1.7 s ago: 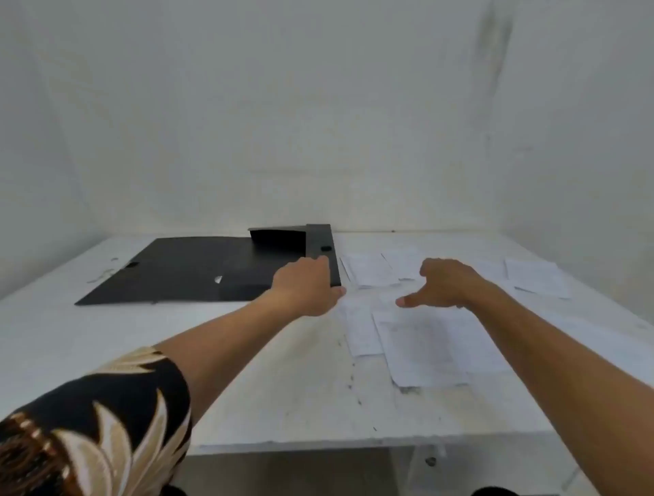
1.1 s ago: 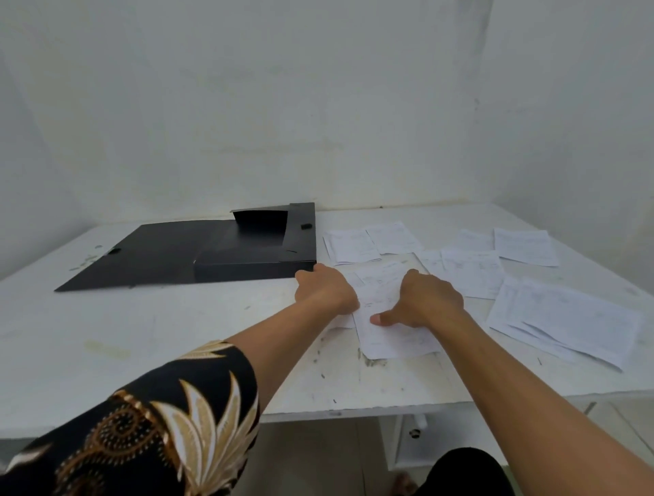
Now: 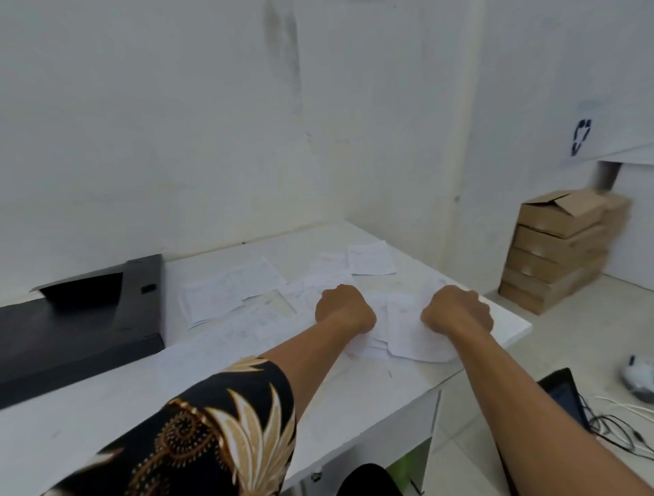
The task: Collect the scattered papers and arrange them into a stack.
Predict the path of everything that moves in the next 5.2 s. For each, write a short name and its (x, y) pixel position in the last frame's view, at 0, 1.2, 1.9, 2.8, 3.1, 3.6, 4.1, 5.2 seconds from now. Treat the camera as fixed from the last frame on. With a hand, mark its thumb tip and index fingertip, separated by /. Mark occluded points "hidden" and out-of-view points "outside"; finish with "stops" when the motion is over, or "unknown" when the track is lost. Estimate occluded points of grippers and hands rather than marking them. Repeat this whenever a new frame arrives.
stack of white paper slips: (421, 327) (338, 278) (298, 314) (267, 350) (262, 351) (279, 326) (348, 291) (369, 309)
bunch of white paper slips: (366, 327) (251, 285) (178, 327) (207, 388) (209, 396) (212, 333) (253, 268) (321, 310)
left hand: (360, 316)/(354, 312) (225, 290)/(212, 248) (169, 319)/(142, 307) (186, 373)/(178, 367) (189, 371)/(177, 373) (191, 321)/(191, 297) (235, 257)/(222, 242) (310, 301)/(297, 292)
right hand: (430, 311)/(443, 303) (341, 265)/(348, 268) (293, 286)/(311, 265) (263, 333)/(275, 318) (263, 333)/(271, 327) (283, 302)/(294, 299) (349, 278)/(368, 277) (363, 301)/(380, 290)

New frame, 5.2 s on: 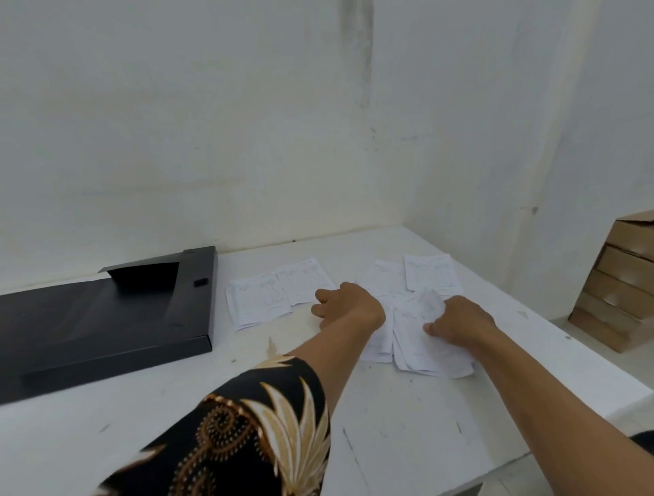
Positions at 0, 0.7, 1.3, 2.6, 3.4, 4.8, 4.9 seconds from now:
stack of white paper slips: (429, 335) (432, 323) (441, 283) (430, 279) (301, 286) (335, 304) (335, 303)
bunch of white paper slips: (376, 332) (350, 281) (367, 260) (318, 251) (206, 254) (283, 303) (286, 303)
left hand: (363, 318)/(349, 305) (335, 274)/(320, 242) (361, 255)/(352, 251) (301, 246)/(301, 235) (189, 254)/(187, 241) (264, 303)/(269, 299) (264, 299)/(270, 296)
right hand: (423, 325)/(442, 314) (434, 299)/(450, 293) (449, 274)/(462, 280) (445, 267)/(466, 259) (304, 268)/(316, 269) (346, 289)/(352, 288) (347, 289)/(352, 288)

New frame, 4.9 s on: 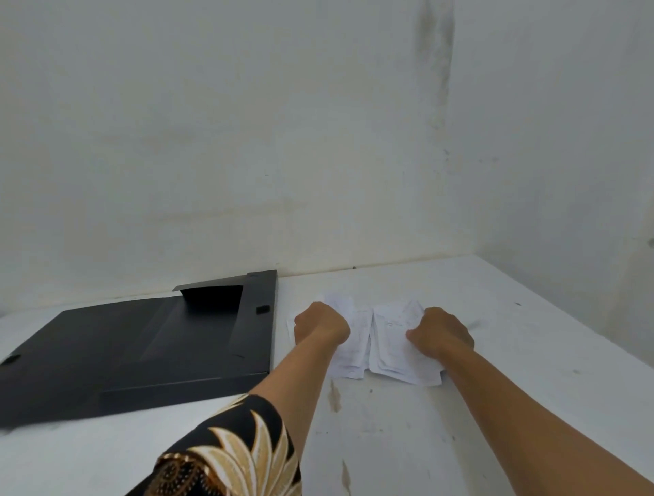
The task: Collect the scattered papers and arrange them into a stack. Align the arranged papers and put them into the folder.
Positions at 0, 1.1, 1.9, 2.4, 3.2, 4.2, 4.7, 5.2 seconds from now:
stack of white paper slips: (403, 345) (402, 342) (390, 285) (316, 299) (271, 349) (184, 405) (184, 424) (190, 446)
bunch of white paper slips: (348, 341) (346, 336) (308, 276) hidden hidden hidden hidden hidden
left hand: (326, 333)/(332, 331) (323, 335)/(311, 327) (280, 272)/(287, 252) (257, 286)/(259, 245) (224, 335)/(216, 289) (175, 387)/(119, 339) (172, 388)/(125, 346) (175, 389)/(169, 376)
right hand: (417, 329)/(423, 328) (418, 331)/(422, 330) (416, 271)/(413, 261) (355, 271)/(349, 264) (316, 318)/(316, 313) (194, 373)/(203, 352) (200, 366)/(219, 347) (217, 340)/(216, 341)

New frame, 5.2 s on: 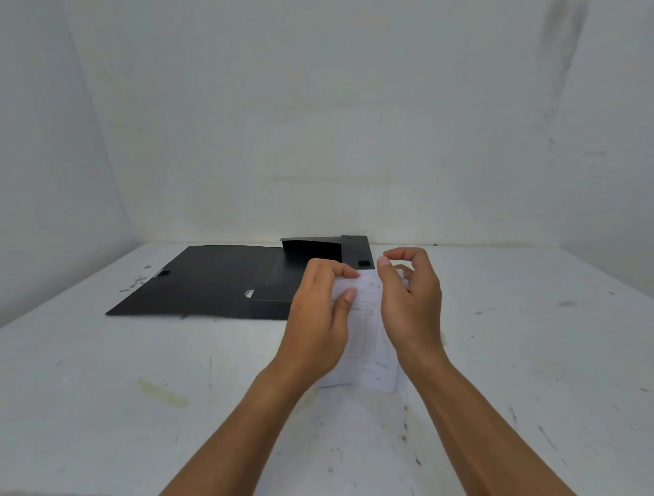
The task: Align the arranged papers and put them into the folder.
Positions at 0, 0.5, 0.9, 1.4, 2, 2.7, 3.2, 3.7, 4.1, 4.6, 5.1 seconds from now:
stack of white paper slips: (365, 327) (358, 317) (358, 319) (358, 309) (349, 322) (345, 324) (339, 313) (345, 315) (349, 325) (341, 325) (341, 340)
left hand: (352, 287)/(355, 273) (340, 292)/(337, 282) (345, 290)/(329, 270) (338, 282)/(334, 273) (335, 298)/(327, 288) (334, 308)/(320, 297) (320, 278)/(302, 239) (312, 290)/(315, 277) (315, 302)/(312, 290) (310, 312)/(304, 291) (307, 325)/(303, 304)
right hand: (385, 256)/(386, 256) (373, 287)/(378, 285) (379, 282)/(385, 281) (389, 273)/(383, 274) (371, 299)/(373, 297) (363, 308)/(371, 299) (357, 296)/(364, 292) (369, 300)/(390, 291) (369, 316)/(370, 297) (370, 311)/(370, 303) (364, 330)/(367, 311)

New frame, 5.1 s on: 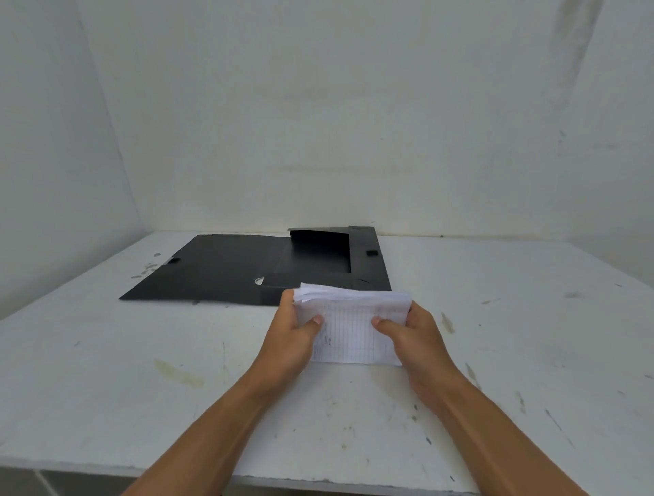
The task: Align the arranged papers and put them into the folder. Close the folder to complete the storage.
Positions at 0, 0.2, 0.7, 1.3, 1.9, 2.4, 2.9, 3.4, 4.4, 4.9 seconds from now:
black box folder: (266, 267) (266, 267) (266, 267) (266, 267) (266, 267) (266, 267) (266, 267) (266, 267) (278, 269) (293, 260)
stack of white paper slips: (352, 324) (351, 321) (365, 307) (361, 312) (357, 304) (315, 206) (328, 256) (342, 259) stops
left hand: (318, 309)/(315, 289) (317, 308)/(314, 288) (343, 270)/(348, 232) (342, 283)/(336, 269) (336, 326)/(334, 304) (298, 233)/(302, 219) (306, 263)/(310, 263) (333, 269)/(333, 271) (155, 282)/(132, 290) (222, 172)/(215, 167)
right hand: (375, 315)/(378, 297) (374, 307)/(379, 292) (372, 279)/(365, 270) (376, 293)/(381, 283) (371, 313)/(372, 293) (360, 228)/(367, 229) (362, 270)/(375, 257) stops

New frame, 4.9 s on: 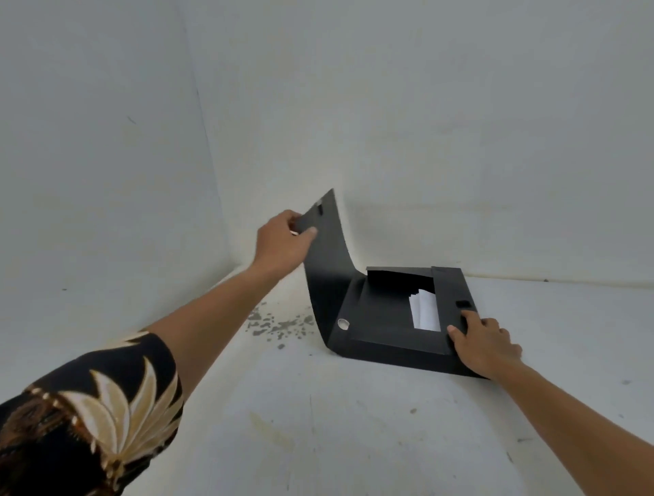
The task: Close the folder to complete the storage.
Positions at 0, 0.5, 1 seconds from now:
black box folder: (378, 312) (418, 312) (416, 316)
left hand: (314, 227)/(307, 222) (414, 292)/(416, 263) (450, 365)/(448, 325)
right hand: (450, 325)/(466, 312) (464, 327)/(491, 314) (495, 299)/(491, 299)

